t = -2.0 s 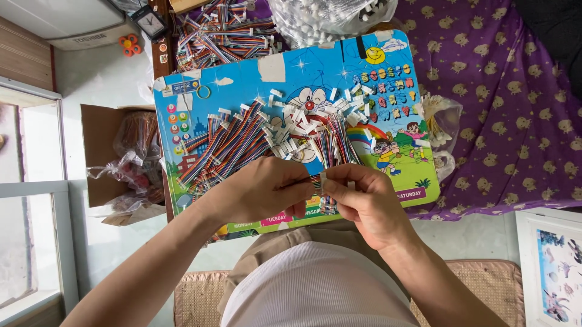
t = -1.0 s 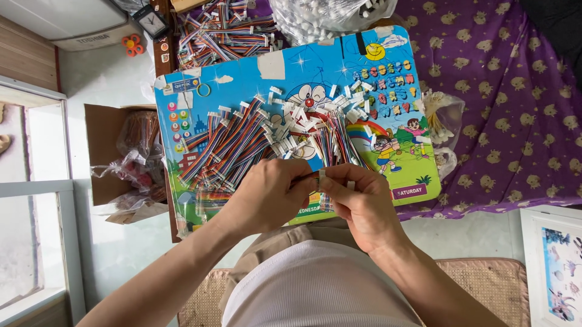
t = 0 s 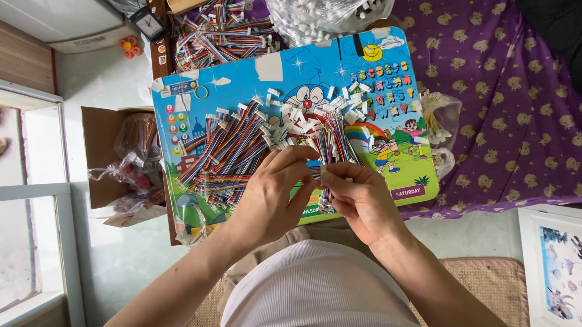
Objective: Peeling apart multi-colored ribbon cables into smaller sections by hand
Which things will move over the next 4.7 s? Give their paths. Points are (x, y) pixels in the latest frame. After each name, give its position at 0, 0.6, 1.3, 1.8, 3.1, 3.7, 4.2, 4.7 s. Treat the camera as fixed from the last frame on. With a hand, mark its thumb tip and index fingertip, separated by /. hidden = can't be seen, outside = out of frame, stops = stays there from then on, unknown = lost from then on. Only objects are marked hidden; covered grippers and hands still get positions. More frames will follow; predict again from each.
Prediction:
multi-colored ribbon cable: (344, 149) (349, 160) (344, 163) (343, 173) (320, 182) (324, 207) (311, 204) (299, 191)
left hand: (314, 182)/(305, 187) (273, 153)/(273, 140) (333, 177)/(344, 193) (320, 179)/(351, 193) (303, 124)/(318, 121) (356, 174)/(343, 196) (357, 171)/(349, 190) (341, 164)/(346, 170)
right hand: (326, 177)/(320, 172) (348, 193)/(363, 193) (356, 197)/(354, 201) (365, 220)/(348, 231) (338, 234)/(374, 244) (356, 155)/(344, 165) (348, 154)/(342, 152) (348, 148)/(339, 152)

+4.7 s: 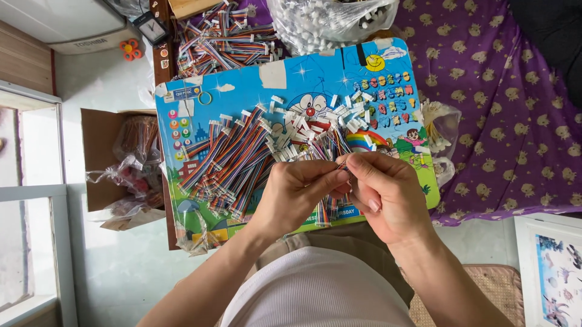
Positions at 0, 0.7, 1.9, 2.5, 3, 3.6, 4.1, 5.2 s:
multi-colored ribbon cable: (305, 202) (303, 205) (305, 210) (305, 225) (302, 219) (303, 216) (297, 231) (285, 222)
left hand: (347, 175)/(351, 181) (340, 176)/(346, 177) (343, 182)/(350, 182) (344, 187)/(352, 197) (341, 188)/(347, 194) (344, 186)/(348, 188) (337, 206)/(342, 210) (332, 206)/(337, 211)
right hand: (353, 158)/(343, 162) (349, 159)/(342, 165) (347, 167)/(345, 164) (345, 168)/(337, 172) (346, 168)/(334, 171) (342, 167)/(333, 166) (346, 189)/(336, 163) (340, 208)/(332, 197)

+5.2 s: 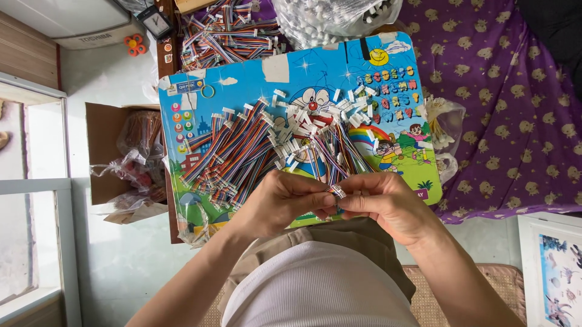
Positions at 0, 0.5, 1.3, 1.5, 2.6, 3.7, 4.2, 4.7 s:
multi-colored ribbon cable: (286, 213) (284, 216) (281, 214) (280, 215) (278, 200) stops
left hand: (334, 197)/(338, 203) (331, 212)/(334, 212) (332, 213)/(333, 212) (333, 218)/(335, 215) (337, 198)/(336, 208) (320, 188)/(312, 200) (323, 188)/(312, 199) (324, 190)/(315, 197)

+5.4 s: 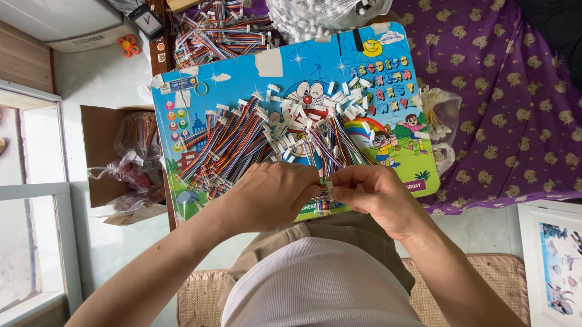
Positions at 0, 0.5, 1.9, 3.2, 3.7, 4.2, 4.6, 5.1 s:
left hand: (314, 186)/(303, 195) (319, 192)/(304, 200) (321, 185)/(312, 189) (323, 182)/(309, 188) (325, 174)/(309, 187) (328, 175)/(312, 186) (320, 170)/(316, 180) (316, 177)/(315, 188)

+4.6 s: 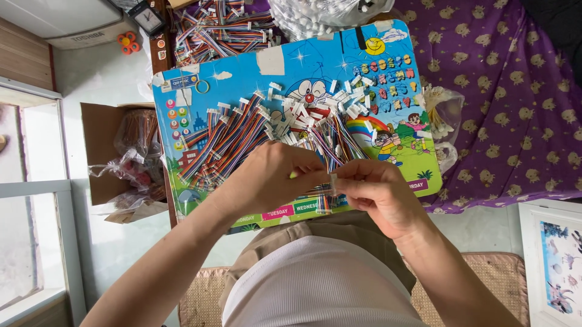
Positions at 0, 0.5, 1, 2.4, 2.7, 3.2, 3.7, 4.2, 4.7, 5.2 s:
multi-colored ribbon cable: (277, 196) (277, 190) (273, 187) (273, 181) (242, 161) (238, 156) stops
multi-colored ribbon cable: hidden hidden hidden (345, 152) (345, 152) (345, 152) (348, 150) (322, 124) (314, 125) (329, 125)
left hand: (323, 171)/(319, 182) (319, 178)/(318, 190) (319, 179)/(317, 194) (312, 178)/(308, 191) (260, 138)/(259, 151) (277, 155)/(277, 146) (292, 170)/(292, 169) (356, 188)/(368, 185) (336, 174)/(353, 172) (349, 184)/(344, 198)
right hand: (338, 185)/(329, 178) (330, 183)/(328, 176) (328, 187)/(326, 186) (328, 179)/(324, 168) (465, 161)/(466, 158) (407, 253)/(414, 256) (357, 185)/(369, 181) (346, 185)/(347, 191) (345, 183)/(347, 190) (336, 192)/(337, 203)

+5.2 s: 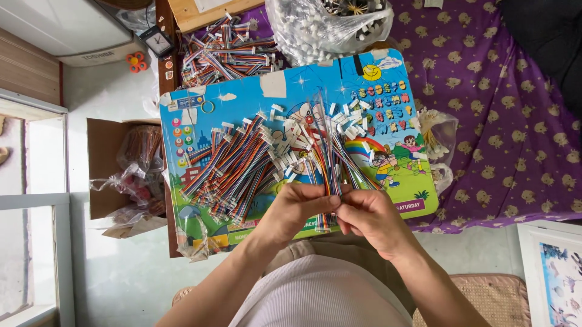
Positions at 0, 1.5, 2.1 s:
multi-colored ribbon cable: (328, 154) (296, 204) (281, 218)
left hand: (347, 203)/(343, 216) (339, 176)/(340, 177) (323, 204)/(331, 206)
right hand: (335, 211)/(336, 221) (341, 154)/(335, 155) (336, 195)/(331, 178)

